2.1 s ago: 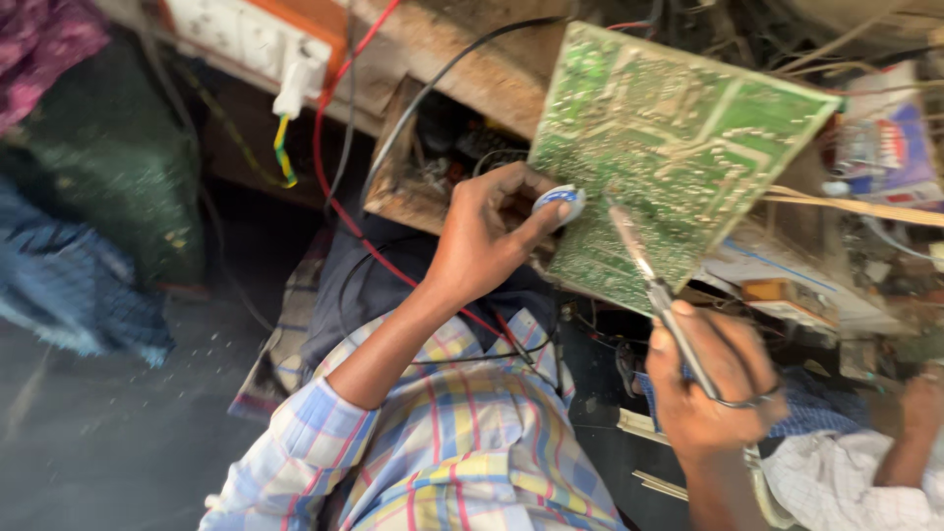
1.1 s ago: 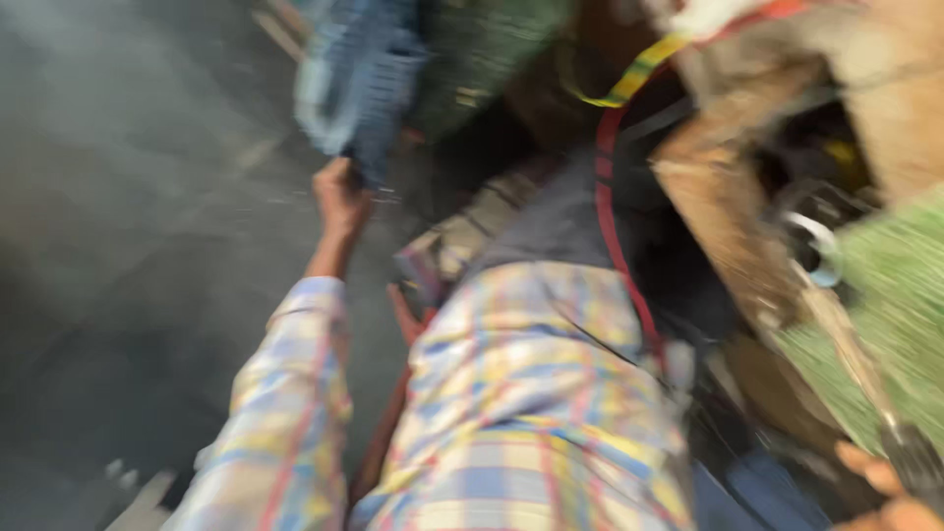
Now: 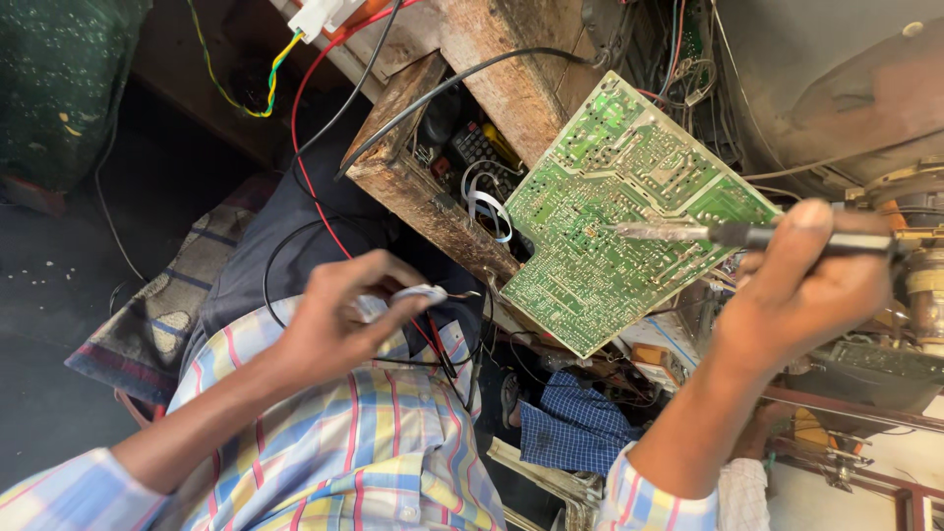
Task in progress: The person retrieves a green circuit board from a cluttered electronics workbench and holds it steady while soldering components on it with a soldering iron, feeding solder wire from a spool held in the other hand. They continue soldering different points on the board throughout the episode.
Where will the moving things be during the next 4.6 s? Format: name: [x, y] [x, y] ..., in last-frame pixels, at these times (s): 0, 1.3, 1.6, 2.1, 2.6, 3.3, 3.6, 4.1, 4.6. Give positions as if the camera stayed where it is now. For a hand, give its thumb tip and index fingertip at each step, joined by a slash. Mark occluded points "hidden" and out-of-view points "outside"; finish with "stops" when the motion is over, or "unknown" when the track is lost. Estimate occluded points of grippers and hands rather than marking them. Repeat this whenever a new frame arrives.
black-handled soldering iron: [730, 235] [687, 314] [682, 321] [657, 343] [653, 338] [645, 337] [639, 336] [636, 337] [634, 344]
small blue and white solder spool: [419, 296] [513, 286] stops
left hand: [420, 302]/[417, 289] [512, 294]/[503, 284] stops
right hand: [816, 223]/[789, 237] [750, 336]/[707, 341] [733, 348]/[698, 350] [691, 386]/[693, 366] [680, 379]/[685, 361] [667, 377]/[676, 358] [655, 375]/[671, 359] [649, 377]/[667, 359] [644, 383]/[666, 367]

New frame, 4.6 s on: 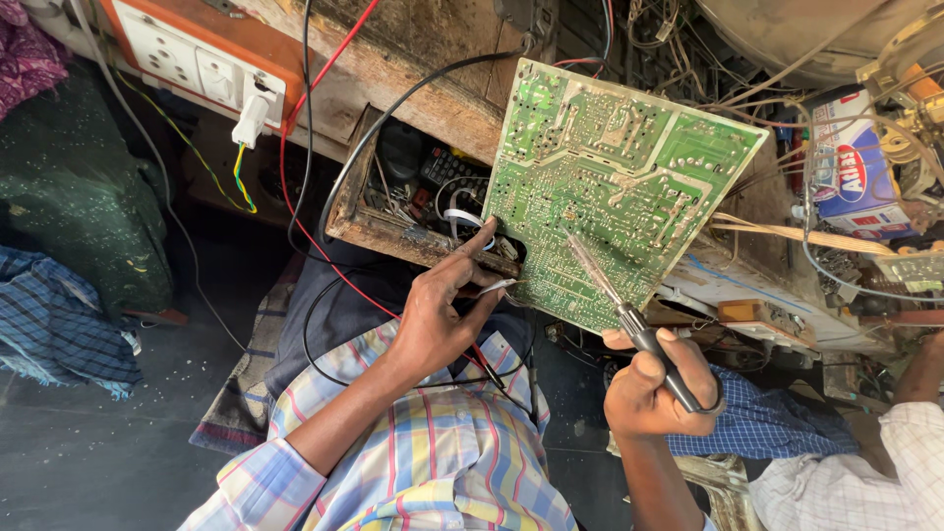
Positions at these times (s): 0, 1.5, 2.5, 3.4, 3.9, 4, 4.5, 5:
black-handled soldering iron: [630, 317] [593, 323] [641, 333] [630, 318] [628, 317] [629, 316] [627, 313] [610, 308]
small blue and white solder spool: [496, 286] [497, 285] [497, 270] [515, 224] stops
left hand: [498, 297]/[485, 289] [498, 297]/[485, 290] [501, 273]/[492, 264] [520, 224]/[512, 223] stops
right hand: [646, 357]/[675, 333] [580, 358]/[618, 346] [637, 364]/[682, 356] [627, 350]/[672, 343] [628, 348]/[671, 339] [628, 347]/[672, 340] [627, 345]/[670, 339] [605, 338]/[640, 331]

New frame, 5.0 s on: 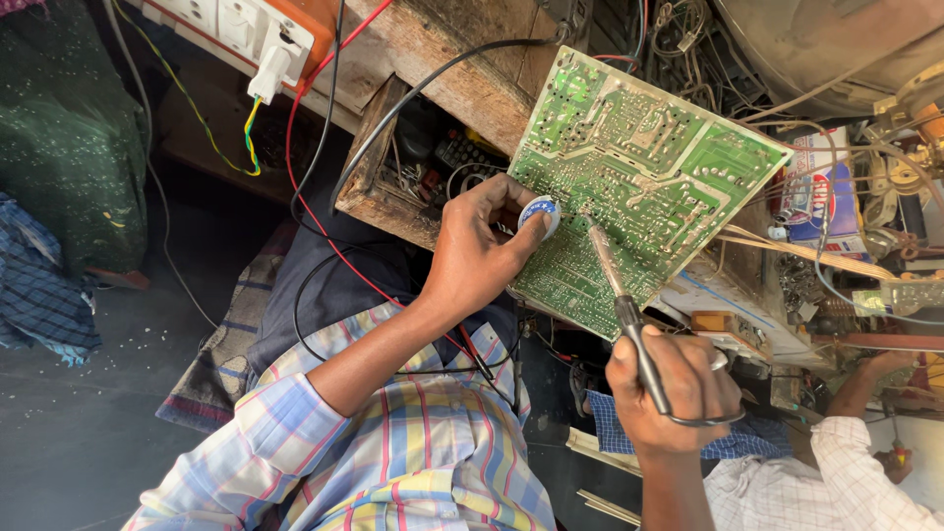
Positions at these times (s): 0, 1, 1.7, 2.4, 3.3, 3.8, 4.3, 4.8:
black-handled soldering iron: [625, 308] [629, 295] [632, 295] [638, 308] [634, 300] [635, 300] [631, 299] [712, 304]
right hand: [618, 336]/[653, 332] [622, 327]/[650, 308] [625, 326]/[656, 311] [641, 339]/[676, 324] [636, 329]/[666, 314] [637, 330]/[668, 317] [628, 330]/[663, 317] [763, 322]/[774, 306]

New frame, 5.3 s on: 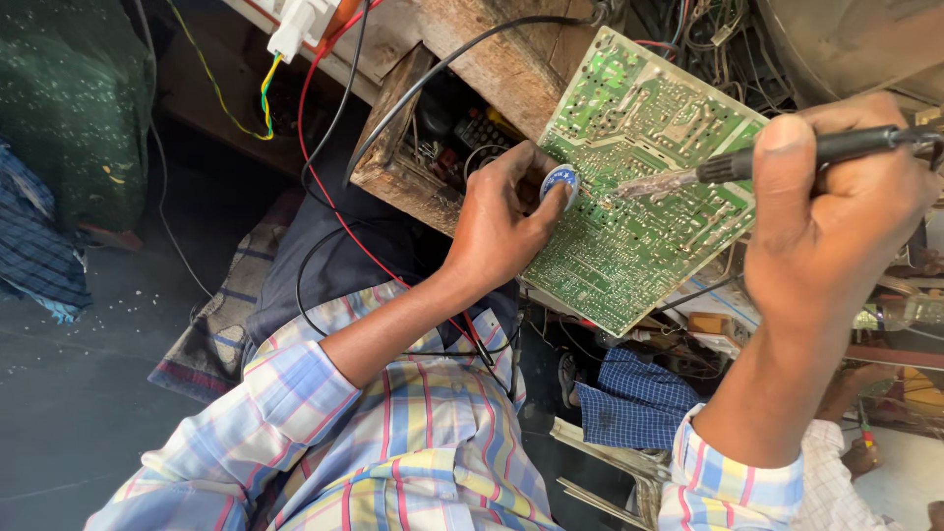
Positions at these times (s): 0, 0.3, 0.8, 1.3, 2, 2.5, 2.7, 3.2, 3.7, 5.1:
black-handled soldering iron: [730, 167] [720, 167] [712, 169] [700, 159] [756, 212] [653, 308] [647, 302] [629, 296] [602, 299] [613, 298]
right hand: [783, 163]/[784, 175] [774, 142]/[775, 167] [757, 151]/[772, 164] [736, 123]/[753, 141] [827, 221]/[816, 225] [655, 344]/[698, 340] [648, 335]/[690, 333] [618, 320]/[651, 321] [574, 325]/[607, 314] [591, 319]/[625, 315]

